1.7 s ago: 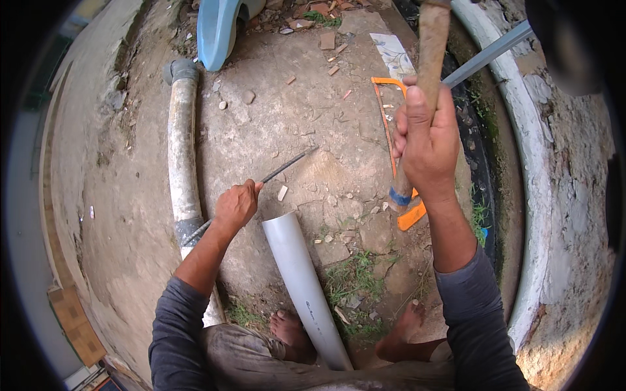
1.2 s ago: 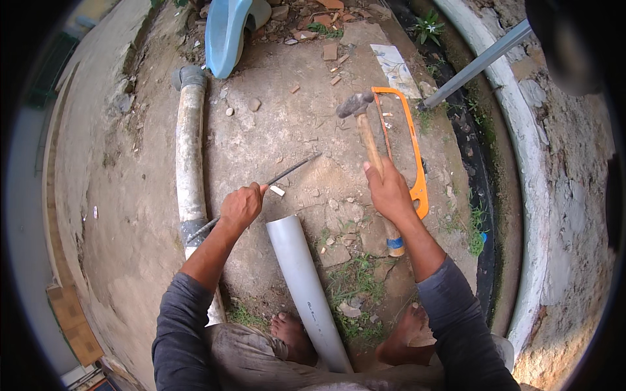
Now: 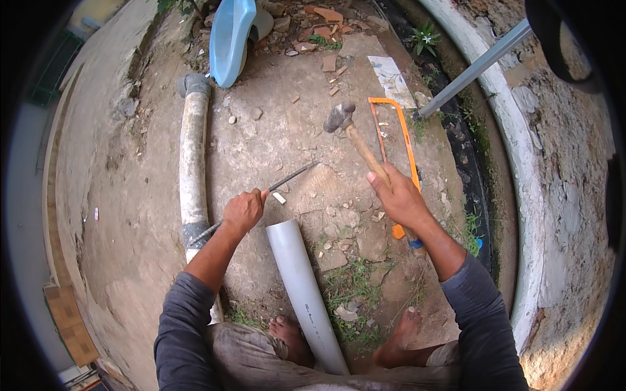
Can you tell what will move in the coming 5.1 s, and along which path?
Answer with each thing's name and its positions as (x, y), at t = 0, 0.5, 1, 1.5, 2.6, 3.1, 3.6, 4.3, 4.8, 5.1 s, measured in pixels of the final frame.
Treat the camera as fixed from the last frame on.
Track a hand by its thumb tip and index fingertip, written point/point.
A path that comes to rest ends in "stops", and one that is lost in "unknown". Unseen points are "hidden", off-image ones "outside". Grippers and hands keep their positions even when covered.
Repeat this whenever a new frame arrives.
hammer with wooden handle: (368, 156) (366, 182) (432, 285) (482, 319) (450, 299) (471, 263) (529, 231) (480, 242) (489, 232) (500, 237)
steel rebar rod: (257, 196) (253, 197) (327, 212) (388, 271) (408, 261) (411, 248) (419, 244) (421, 252) (420, 255) (416, 258)
left hand: (266, 193)/(253, 201) (263, 194)/(250, 199) (320, 215)/(311, 232) (386, 272)/(372, 287) (413, 262)/(403, 265) (416, 246)/(410, 253) (424, 240)/(419, 252) (427, 244)/(422, 257) (426, 243)/(421, 255) (422, 245)/(419, 260)
right hand: (372, 176)/(378, 176) (363, 188)/(370, 195) (431, 297)/(432, 300) (478, 280)/(484, 252) (446, 308)/(447, 301) (466, 269)/(464, 266) (513, 239)/(513, 230) (477, 246)/(469, 252) (482, 242)/(481, 245) (493, 249)/(488, 250)

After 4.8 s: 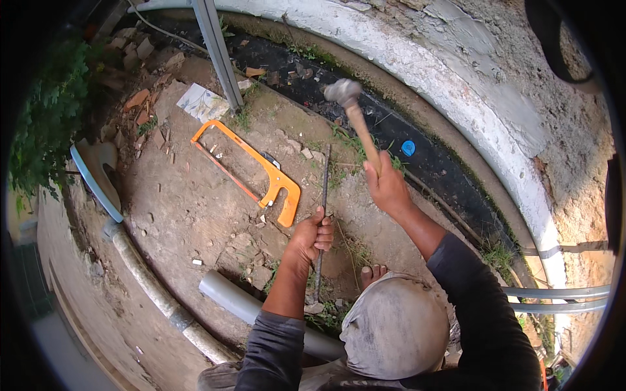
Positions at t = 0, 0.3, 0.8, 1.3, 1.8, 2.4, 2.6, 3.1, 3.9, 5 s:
hammer with wooden handle: (369, 147) (383, 142) (384, 175) (400, 166) (386, 218) (409, 165) (388, 231) (347, 304) (580, 272) (421, 204)
steel rebar rod: (323, 222) (321, 227) (324, 241) (327, 241) (329, 239) (274, 214) (298, 225) (308, 209) (316, 207) (280, 183)
left hand: (321, 207)/(322, 223) (319, 212)/(325, 227) (322, 238)/(329, 247) (323, 238)/(329, 248) (329, 242)/(335, 246) (289, 210)/(288, 204) (304, 225)/(297, 222) (317, 217)/(309, 215) (320, 212)/(311, 211) (284, 188)/(301, 188)
right hand: (367, 165)/(376, 163) (380, 163)/(386, 163) (380, 193)/(375, 193) (387, 186)/(387, 188) (386, 232)/(388, 239) (409, 228)/(406, 192) (392, 288)/(391, 230) (392, 317)/(344, 284) (518, 328)/(585, 233) (412, 209)/(417, 204)

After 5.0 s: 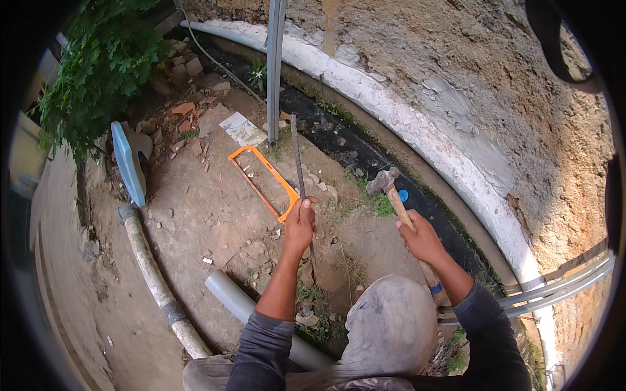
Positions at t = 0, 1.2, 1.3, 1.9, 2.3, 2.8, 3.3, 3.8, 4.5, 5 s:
hammer with wooden handle: (407, 223) (365, 197) (367, 197) (360, 212) (386, 189) (390, 189) (407, 184) (390, 181) (405, 175) (372, 188)
steel rebar rod: (303, 197) (317, 244) (316, 244) (321, 244) (322, 242) (321, 245) (312, 247) (310, 232) (311, 216) (304, 214)
left hand: (307, 201)/(318, 204) (317, 240)/(318, 250) (316, 240)/(317, 250) (319, 239)/(316, 248) (321, 240)/(318, 248) (322, 244)/(317, 250) (316, 244)/(311, 250) (313, 230)/(311, 227) (312, 220)/(313, 214) (308, 222)/(312, 215)
right hand: (400, 225)/(404, 224) (366, 208)/(372, 209) (366, 207)/(372, 209) (359, 210)/(359, 220) (371, 197)/(368, 206) (370, 200)/(367, 209) (398, 195)/(387, 203) (386, 202)/(382, 201) (408, 214)/(411, 144) (401, 218)/(385, 171)

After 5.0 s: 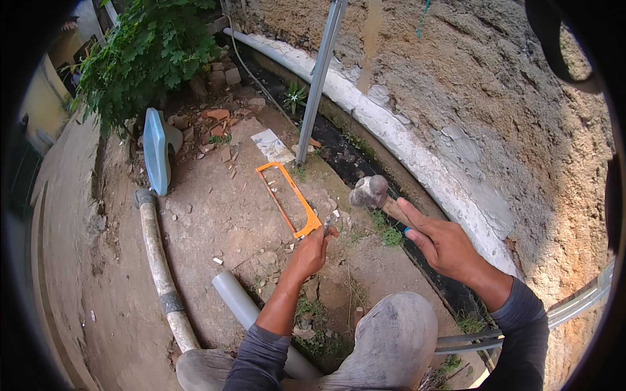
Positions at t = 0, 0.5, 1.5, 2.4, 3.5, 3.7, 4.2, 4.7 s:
hammer with wooden handle: (393, 210) (417, 184) (413, 193) (404, 208) (427, 215) (471, 180) (442, 176) (471, 177)
steel rebar rod: (326, 231) (335, 237) (328, 230) (344, 229) (353, 227) stops
left hand: (328, 238)/(332, 233) (332, 242)/(337, 238) (346, 229)/(330, 242) (355, 234)/(336, 243) (365, 234)/(347, 239) stops
right hand: (413, 236)/(405, 198) (421, 219)/(420, 170) (396, 229)/(392, 184) (422, 236)/(406, 206) (441, 233)/(433, 199) (451, 210)/(450, 167) (446, 204)/(446, 162) (447, 216)/(448, 172)

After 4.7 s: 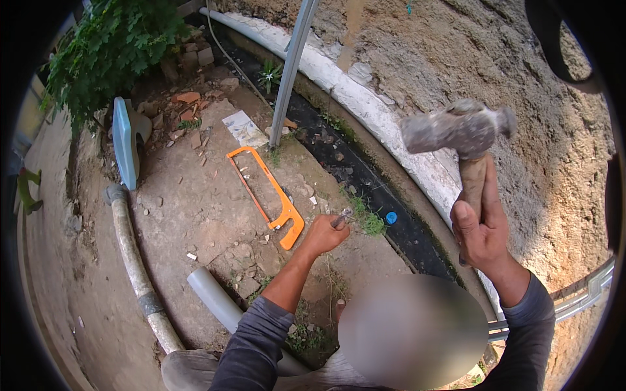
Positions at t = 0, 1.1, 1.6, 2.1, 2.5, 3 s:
hammer with wooden handle: (472, 176) (462, 178) (437, 206) (414, 199) (360, 230) (350, 220)
steel rebar rod: (338, 221) (338, 223) (338, 222) (300, 197) (302, 253) (308, 247)
left hand: (347, 227)/(329, 231) (347, 231)/(329, 234) (346, 230)/(330, 232) (309, 198)/(311, 210) (305, 247)/(307, 253) (308, 240)/(312, 249)
right hand: (442, 218)/(446, 168) (450, 213)/(458, 164) (433, 232)/(427, 190) (403, 208)/(401, 203) (357, 236)/(358, 232) (351, 225)/(351, 224)

